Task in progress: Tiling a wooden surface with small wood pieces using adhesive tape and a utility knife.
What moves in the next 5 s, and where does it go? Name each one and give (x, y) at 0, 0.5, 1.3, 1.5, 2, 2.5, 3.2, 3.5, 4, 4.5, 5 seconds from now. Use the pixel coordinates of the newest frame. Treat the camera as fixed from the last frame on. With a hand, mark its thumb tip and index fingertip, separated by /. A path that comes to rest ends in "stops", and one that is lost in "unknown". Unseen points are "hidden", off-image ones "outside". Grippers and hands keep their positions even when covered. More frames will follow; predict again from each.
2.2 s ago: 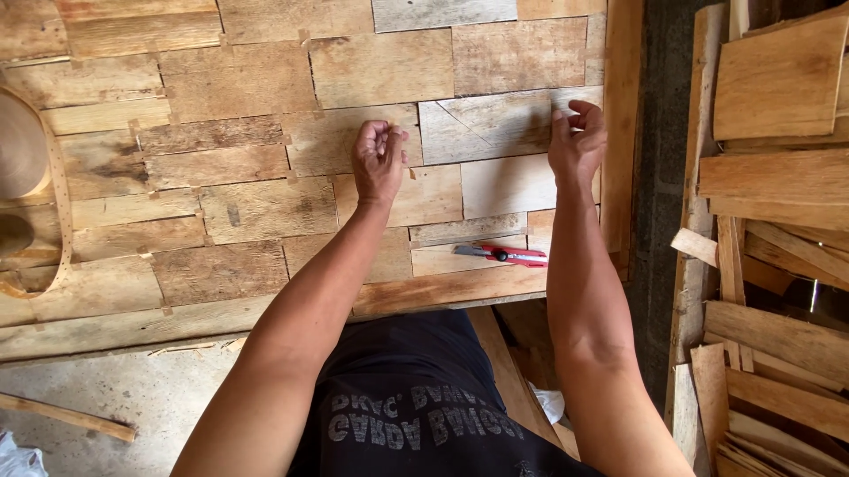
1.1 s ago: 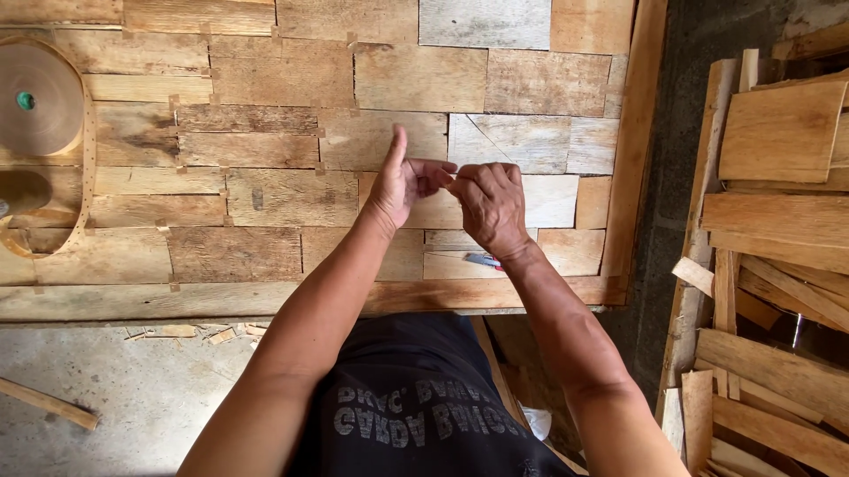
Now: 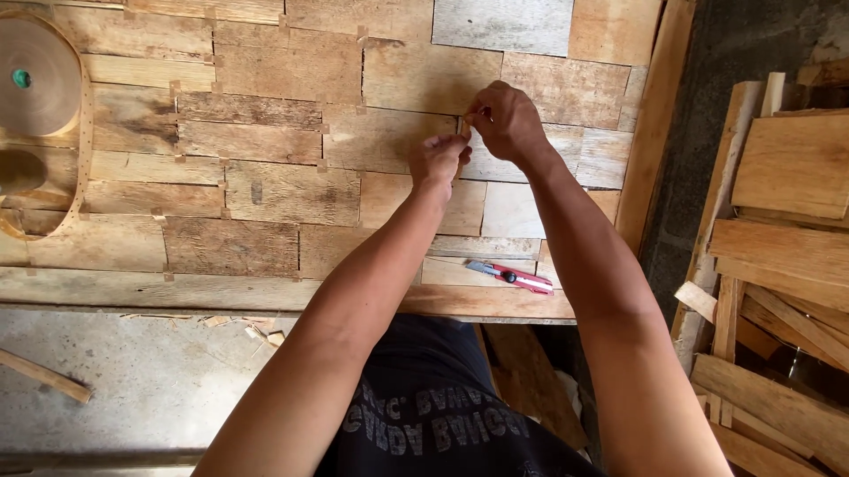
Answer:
red utility knife: (509, 276) (509, 276) (509, 276) (509, 276) (509, 276) (509, 276) (509, 276) (509, 276) (502, 271) (527, 200) (487, 133)
short strip of brown tape: (464, 127) (456, 122) (458, 124) (456, 126) (456, 123) (453, 125) (451, 140) stops
left hand: (468, 135)/(464, 143) (460, 116)/(454, 139) (457, 121)/(457, 139) (458, 118)/(457, 139) (455, 112)/(455, 142) (458, 109)/(456, 148) (447, 128)/(452, 130) (443, 131)/(445, 132) (453, 128)/(454, 129) stops
right hand: (469, 119)/(473, 119) (458, 116)/(461, 114) (456, 115)/(462, 116) (455, 115)/(460, 116) (466, 105)/(476, 78) (457, 113)/(477, 83) (456, 115)/(473, 87) (493, 132)/(495, 107) (508, 287)/(510, 263) (526, 209)/(535, 199) (492, 149)/(494, 124)

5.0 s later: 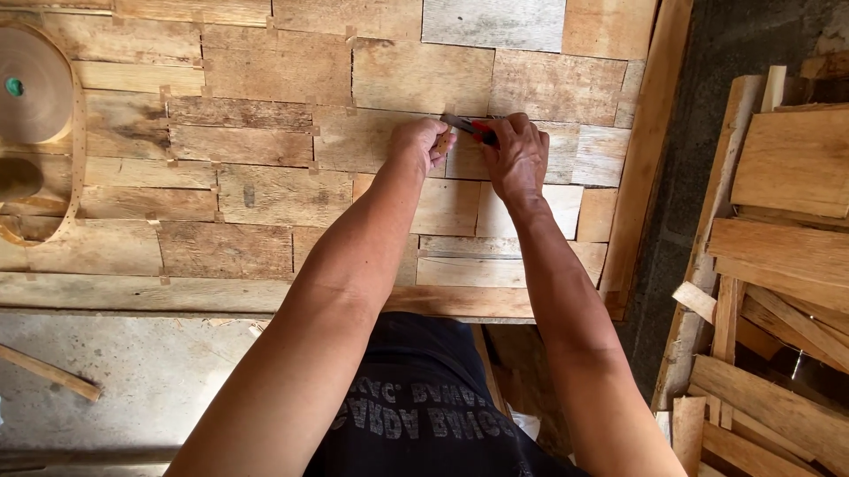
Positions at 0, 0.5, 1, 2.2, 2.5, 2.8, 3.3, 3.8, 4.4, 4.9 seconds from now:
red utility knife: (479, 131) (483, 136) (503, 138) (481, 267) stops
short strip of brown tape: (444, 138) (441, 136) (439, 138) (447, 201) (443, 199) (437, 186) (435, 181) stops
left hand: (444, 124)/(447, 128) (444, 125)/(445, 128) (437, 121)/(439, 124) (444, 206)/(445, 204) (443, 203)/(443, 199) (438, 189)/(439, 191) (427, 175)/(429, 188) (388, 173)/(393, 186) (342, 190)/(351, 201) (421, 163)/(427, 176)
right hand: (484, 147)/(485, 122) (485, 152)/(482, 124) (506, 149)/(509, 129) (449, 203)/(451, 197) (446, 197)/(453, 201) (443, 173)/(448, 175) (428, 157)/(436, 150) (426, 163)/(435, 153) (435, 175)/(446, 140) (440, 153)/(446, 135)

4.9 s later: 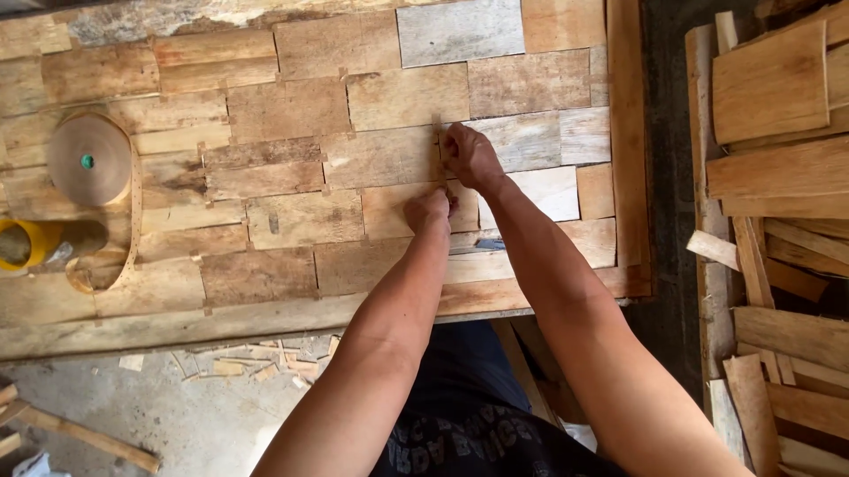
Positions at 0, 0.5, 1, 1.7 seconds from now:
red utility knife: (492, 244) (492, 244) (492, 244) (521, 251)
left hand: (430, 170)/(438, 183) (414, 176)/(443, 190) (433, 186)/(447, 191) (444, 195)/(447, 198)
right hand: (446, 161)/(449, 145) (442, 167)/(448, 145) (484, 197)/(487, 193) (520, 255)/(523, 244)

